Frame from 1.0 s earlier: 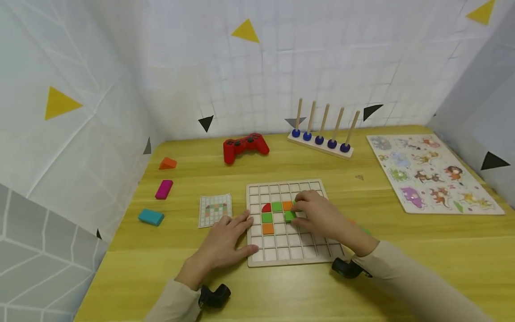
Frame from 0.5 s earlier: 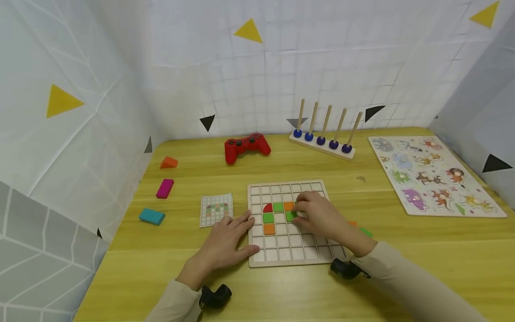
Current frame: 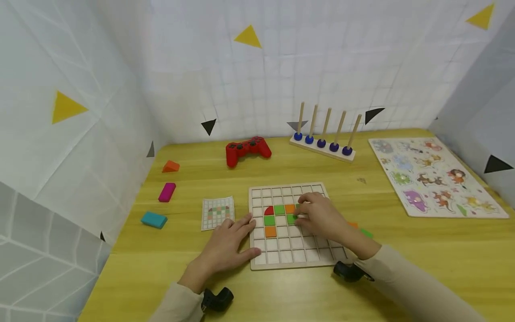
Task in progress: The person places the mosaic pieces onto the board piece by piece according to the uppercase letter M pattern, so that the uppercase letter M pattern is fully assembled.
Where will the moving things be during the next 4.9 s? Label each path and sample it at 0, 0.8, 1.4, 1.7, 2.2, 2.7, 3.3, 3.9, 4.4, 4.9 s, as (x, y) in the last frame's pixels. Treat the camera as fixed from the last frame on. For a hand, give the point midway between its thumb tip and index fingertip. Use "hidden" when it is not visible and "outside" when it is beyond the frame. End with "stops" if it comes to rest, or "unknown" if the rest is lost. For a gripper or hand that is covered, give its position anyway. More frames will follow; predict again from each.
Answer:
green square mosaic tile: (366, 233) (365, 234) (357, 224) (327, 219) (316, 218) stops
orange square mosaic tile: (353, 225) (353, 225) (353, 225) (353, 225) (353, 225) (353, 225) (353, 225) (353, 225) (352, 228) (330, 223)
right hand: (302, 218) (371, 239) (364, 228) (338, 222) (325, 218) (324, 221) (328, 215) (358, 223) (360, 230) (340, 228)

